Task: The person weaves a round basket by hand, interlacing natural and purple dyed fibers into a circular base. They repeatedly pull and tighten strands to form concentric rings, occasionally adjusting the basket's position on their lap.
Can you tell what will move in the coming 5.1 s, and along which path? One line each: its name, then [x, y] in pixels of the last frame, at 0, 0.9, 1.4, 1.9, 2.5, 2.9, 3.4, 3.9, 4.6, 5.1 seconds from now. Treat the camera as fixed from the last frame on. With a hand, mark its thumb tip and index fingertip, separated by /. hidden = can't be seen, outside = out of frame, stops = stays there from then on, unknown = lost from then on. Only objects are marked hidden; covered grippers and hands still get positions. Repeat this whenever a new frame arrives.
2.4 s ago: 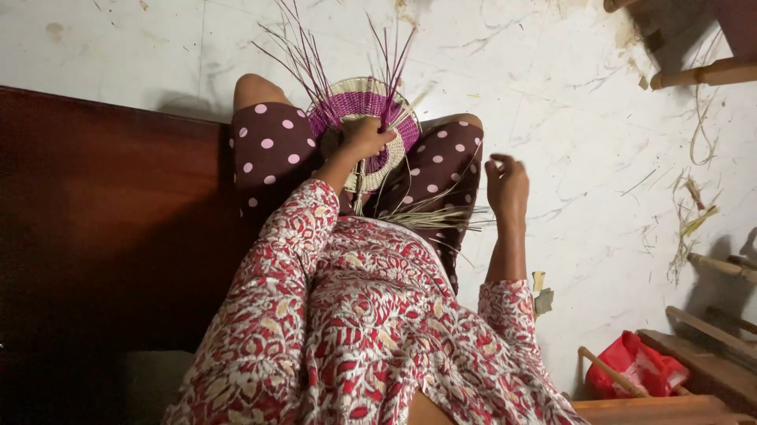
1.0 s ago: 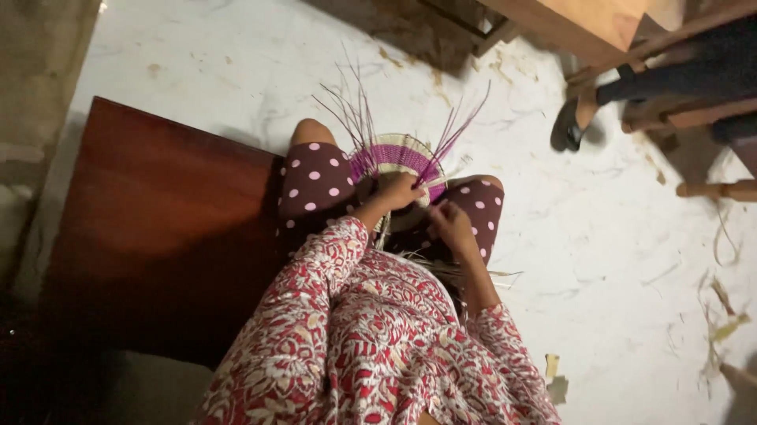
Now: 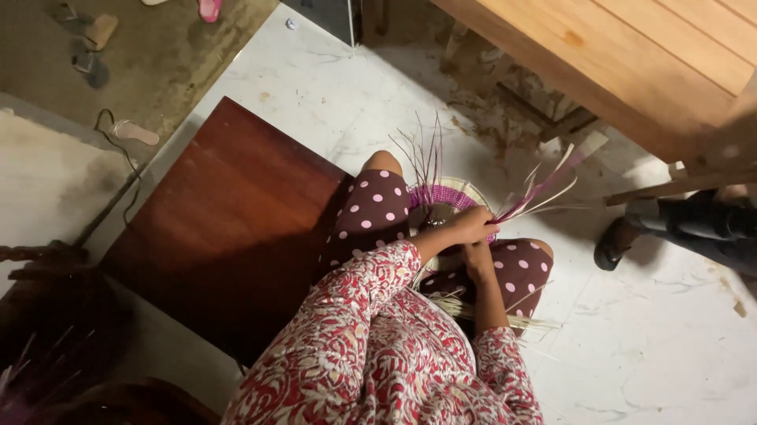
left hand: [496, 235]/[486, 234] [482, 240]/[474, 234] [498, 211]/[498, 209] [454, 263]/[469, 232] [449, 260]/[460, 235] [453, 265]/[460, 240] [452, 261]/[432, 242] [428, 255]/[427, 240] [446, 244]/[438, 248] [451, 247]/[444, 216]
right hand: [461, 239]/[460, 229] [478, 231]/[480, 230] [473, 231]/[464, 240] [476, 224]/[469, 230] [491, 226]/[485, 233] [493, 220]/[525, 219] [435, 215]/[439, 209] [425, 218]/[435, 212] [440, 201]/[448, 205] [457, 221]/[466, 222]

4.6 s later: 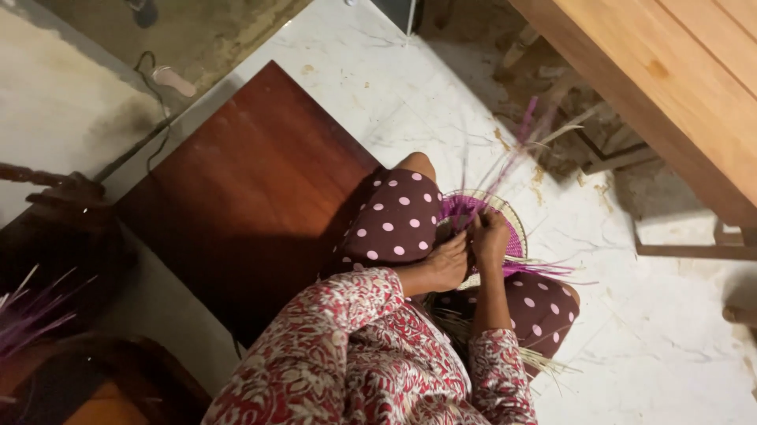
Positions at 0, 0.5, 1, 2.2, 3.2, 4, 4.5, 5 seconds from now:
left hand: [469, 261]/[459, 263] [473, 265]/[472, 230] [484, 277]/[497, 249] [470, 291]/[482, 260] [450, 287]/[454, 256] stops
right hand: [471, 214]/[478, 219] [484, 239]/[492, 242] [494, 260]/[496, 258] [505, 252]/[511, 261] [458, 235]/[463, 223] [456, 235]/[463, 225] [454, 235]/[465, 227] [463, 229]/[470, 226]

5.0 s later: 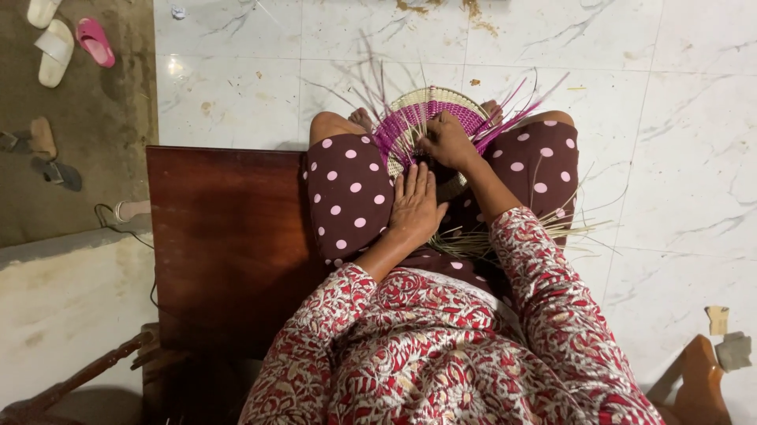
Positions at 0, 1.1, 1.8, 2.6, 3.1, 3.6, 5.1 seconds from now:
round purple and cream woven basket base: [433, 142] [439, 140] [438, 144] [442, 140] [442, 134] [442, 133] [448, 139]
left hand: [447, 205]/[431, 175] [434, 140]/[445, 156] [434, 135]/[448, 141] [455, 156]/[467, 166] [467, 174]/[476, 189] [476, 179]/[483, 197] [433, 140]/[451, 149]
right hand: [420, 144]/[424, 134] [435, 128]/[440, 124] [452, 200]/[449, 193] [432, 164]/[446, 179] [428, 137]/[434, 151] [433, 141]/[428, 153] [459, 206]/[459, 212]

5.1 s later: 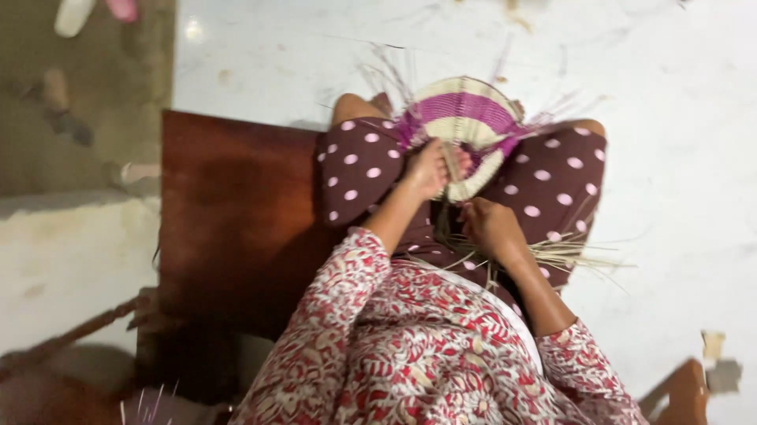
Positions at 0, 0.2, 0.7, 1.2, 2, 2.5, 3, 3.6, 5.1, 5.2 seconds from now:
left hand: [444, 135]/[461, 146] [430, 134]/[454, 146] [432, 135]/[454, 144] [444, 144]/[453, 142] [446, 155]/[441, 150] [455, 148]/[447, 147] [458, 150]/[452, 149] [442, 143]/[445, 153] [460, 164]/[463, 162] [459, 167]/[459, 157]
right hand: [464, 207]/[463, 213] [462, 214]/[462, 222] [458, 215]/[466, 223] [457, 213]/[466, 224] [447, 142]/[445, 117] [467, 136]/[467, 138] [468, 134]/[472, 126] [446, 205]/[440, 199] [579, 106]/[595, 79] [488, 130]/[506, 101]

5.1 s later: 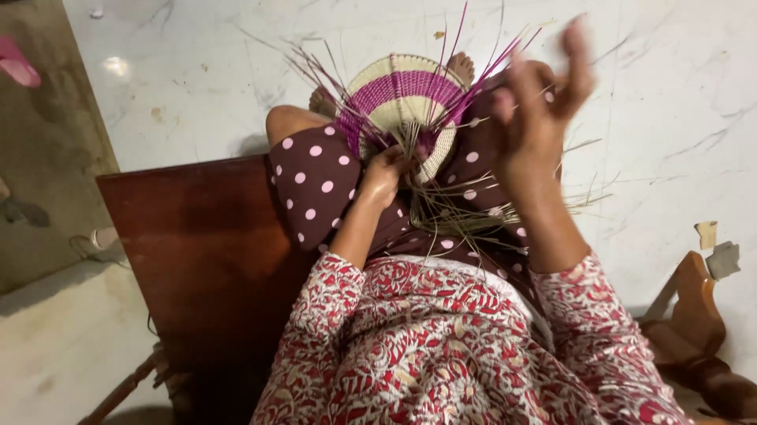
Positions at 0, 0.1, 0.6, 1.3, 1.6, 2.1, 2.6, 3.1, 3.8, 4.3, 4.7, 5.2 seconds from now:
left hand: [417, 153]/[420, 149] [418, 154]/[416, 144] [411, 164]/[410, 138] [403, 169]/[401, 151] [395, 179]/[401, 181] [385, 199]/[388, 200] [366, 232]/[366, 240] [407, 126]/[392, 135] [346, 146]/[337, 150] [386, 134]/[383, 139] [369, 163]/[362, 164] [423, 100]/[426, 97]
right hand: [505, 78]/[507, 52] [421, 128]/[434, 89] [445, 188]/[453, 167] [412, 187]/[424, 168] [406, 168]/[407, 154] [411, 133]/[408, 151] [402, 138]/[406, 153] [397, 143]/[400, 154] [400, 145]/[402, 157] [395, 151]/[397, 162] [393, 151]/[395, 161] [395, 146]/[408, 161]

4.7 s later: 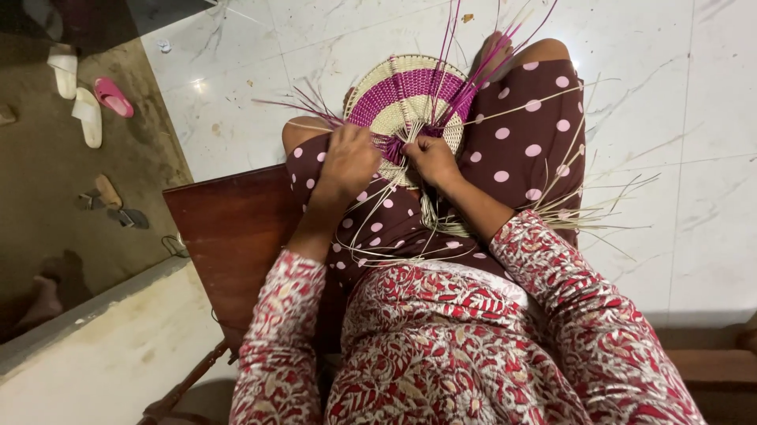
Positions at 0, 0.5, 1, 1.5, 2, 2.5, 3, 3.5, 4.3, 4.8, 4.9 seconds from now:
left hand: [379, 163]/[372, 165] [414, 98]/[423, 94] [394, 131]/[377, 144] [379, 137]/[381, 144] [434, 177]/[431, 177] [353, 166]/[356, 179] [418, 117]/[435, 102] [368, 130]/[377, 130] [422, 136]/[421, 160] [410, 135]/[412, 149] [411, 138]/[415, 150]
right hand: [407, 148]/[410, 159] [406, 144]/[418, 158] [408, 149]/[412, 160] [408, 149]/[411, 159] [415, 146]/[413, 152] [422, 151]/[418, 152] [420, 154]/[418, 153] [417, 152]/[416, 155] [429, 147]/[424, 146] [431, 149]/[429, 150] [428, 144]/[433, 154]

